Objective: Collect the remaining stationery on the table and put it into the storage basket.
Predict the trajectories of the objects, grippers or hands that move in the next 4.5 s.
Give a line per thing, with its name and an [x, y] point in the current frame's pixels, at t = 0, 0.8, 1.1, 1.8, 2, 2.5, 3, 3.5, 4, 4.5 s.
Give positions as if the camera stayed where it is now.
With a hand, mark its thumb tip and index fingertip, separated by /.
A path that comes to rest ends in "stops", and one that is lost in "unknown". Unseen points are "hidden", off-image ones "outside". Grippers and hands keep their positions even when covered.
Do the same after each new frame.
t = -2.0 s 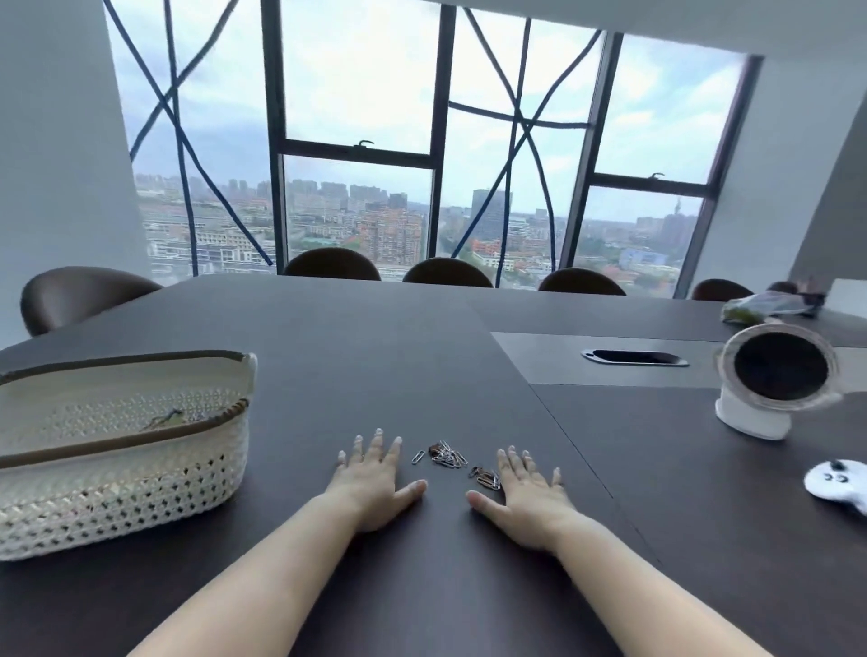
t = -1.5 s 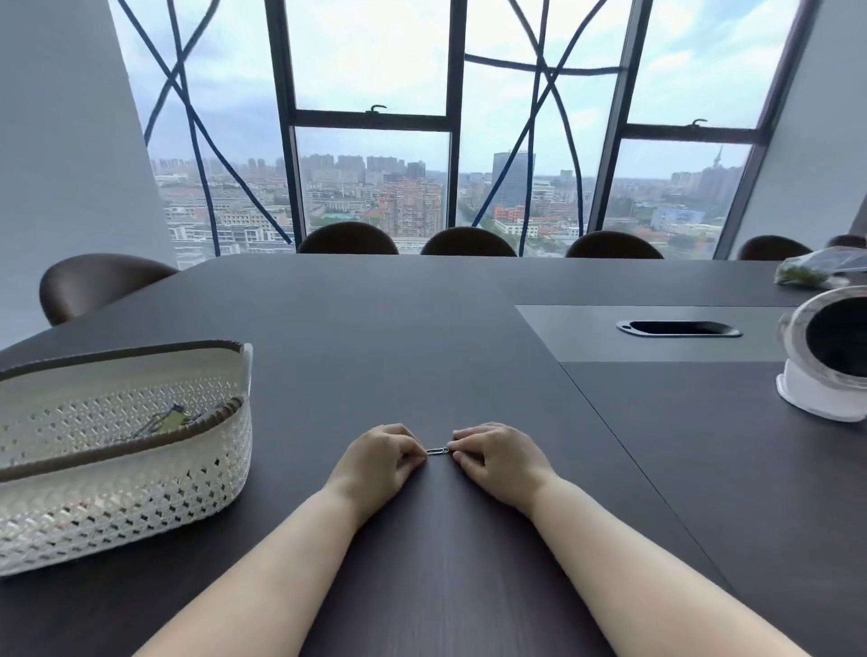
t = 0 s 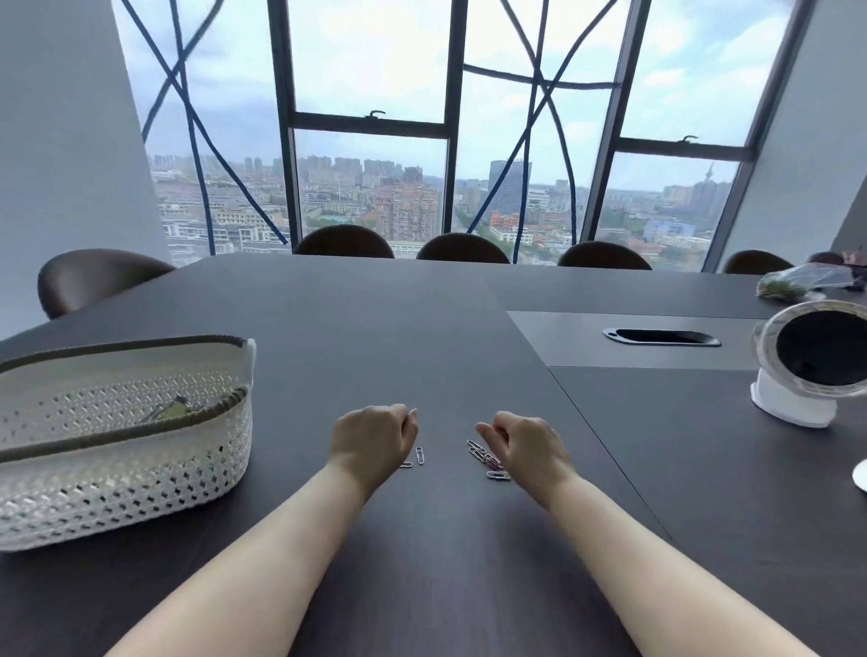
bunch of paper clips: [486, 459] [486, 459] [486, 459] [486, 459] [486, 459] [486, 459] [498, 473] [511, 488] hidden hidden
small bunch of paper clips: [413, 459] [413, 459] [413, 459] [413, 459] [413, 459] [415, 465] [417, 471] [418, 478] hidden hidden
left hand: [412, 404]/[393, 433] [98, 363]/[90, 371] outside outside [43, 419]/[54, 384] [432, 474]/[438, 430] [414, 466]/[442, 459] [428, 488]/[409, 457] [449, 479]/[422, 477] [439, 469]/[408, 462]
right hand: [479, 422]/[508, 448] [202, 327]/[226, 363] [127, 300]/[148, 336] [180, 346]/[163, 326] [346, 391]/[334, 367] [528, 477]/[540, 442] [461, 461]/[455, 432] [501, 509]/[508, 475] [478, 466]/[507, 472] [490, 458]/[525, 478]

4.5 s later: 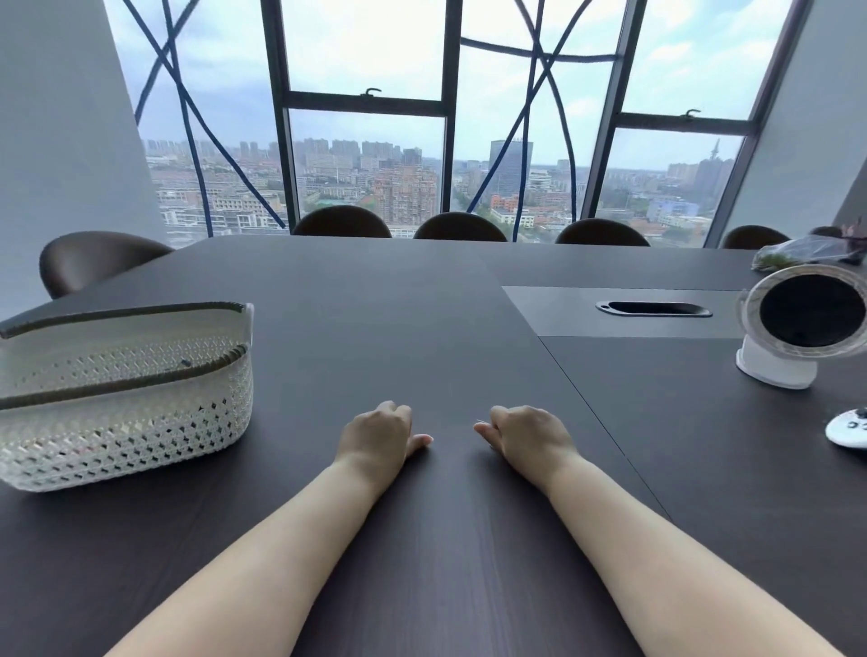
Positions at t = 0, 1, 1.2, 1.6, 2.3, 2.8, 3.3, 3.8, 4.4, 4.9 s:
few paper clips: hidden hidden hidden hidden hidden hidden [495, 443] [499, 450] [381, 391] [253, 326]
left hand: [429, 428]/[400, 422] [420, 435]/[393, 431] [420, 433]/[389, 439] [377, 347]/[342, 373] [59, 333]/[71, 330] [23, 325]/[37, 319] [422, 415]/[440, 395] [450, 436]/[453, 436] [397, 429]/[396, 423] [62, 336]/[79, 325]
right hand: [478, 417]/[509, 433] [478, 421]/[509, 439] [477, 420]/[509, 438] [432, 381]/[466, 401] [166, 302]/[164, 301] [195, 299]/[194, 294] [514, 434]/[512, 418] [501, 457]/[498, 441] [504, 449]/[505, 454] [255, 325]/[251, 315]

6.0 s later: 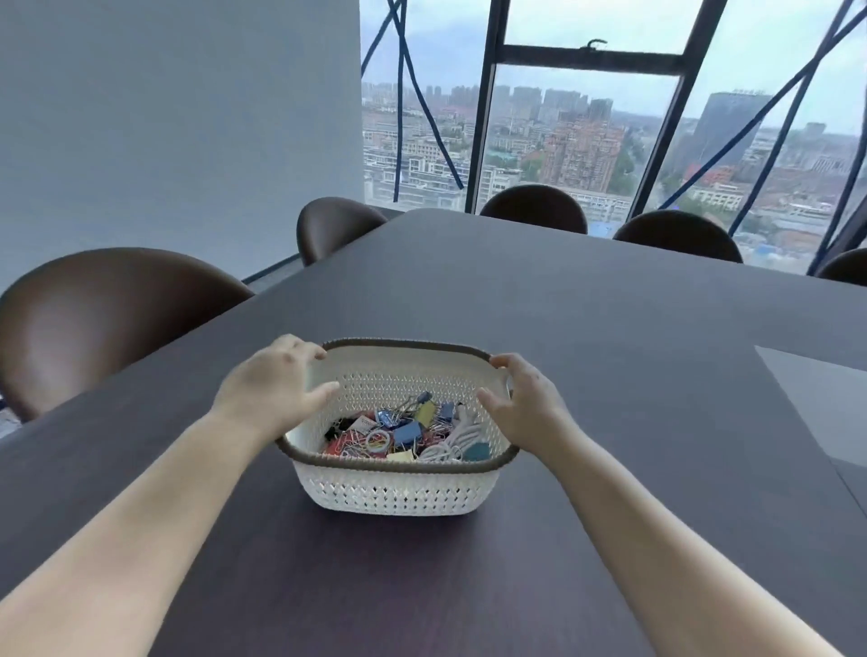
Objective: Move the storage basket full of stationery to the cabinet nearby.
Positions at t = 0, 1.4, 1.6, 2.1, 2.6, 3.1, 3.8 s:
white woven basket with brown rim: [400, 425] outside outside outside outside outside outside
left hand: [341, 381]/[323, 349] outside outside unknown
right hand: [478, 387]/[490, 357] [30, 313]/[53, 271] outside outside outside outside outside

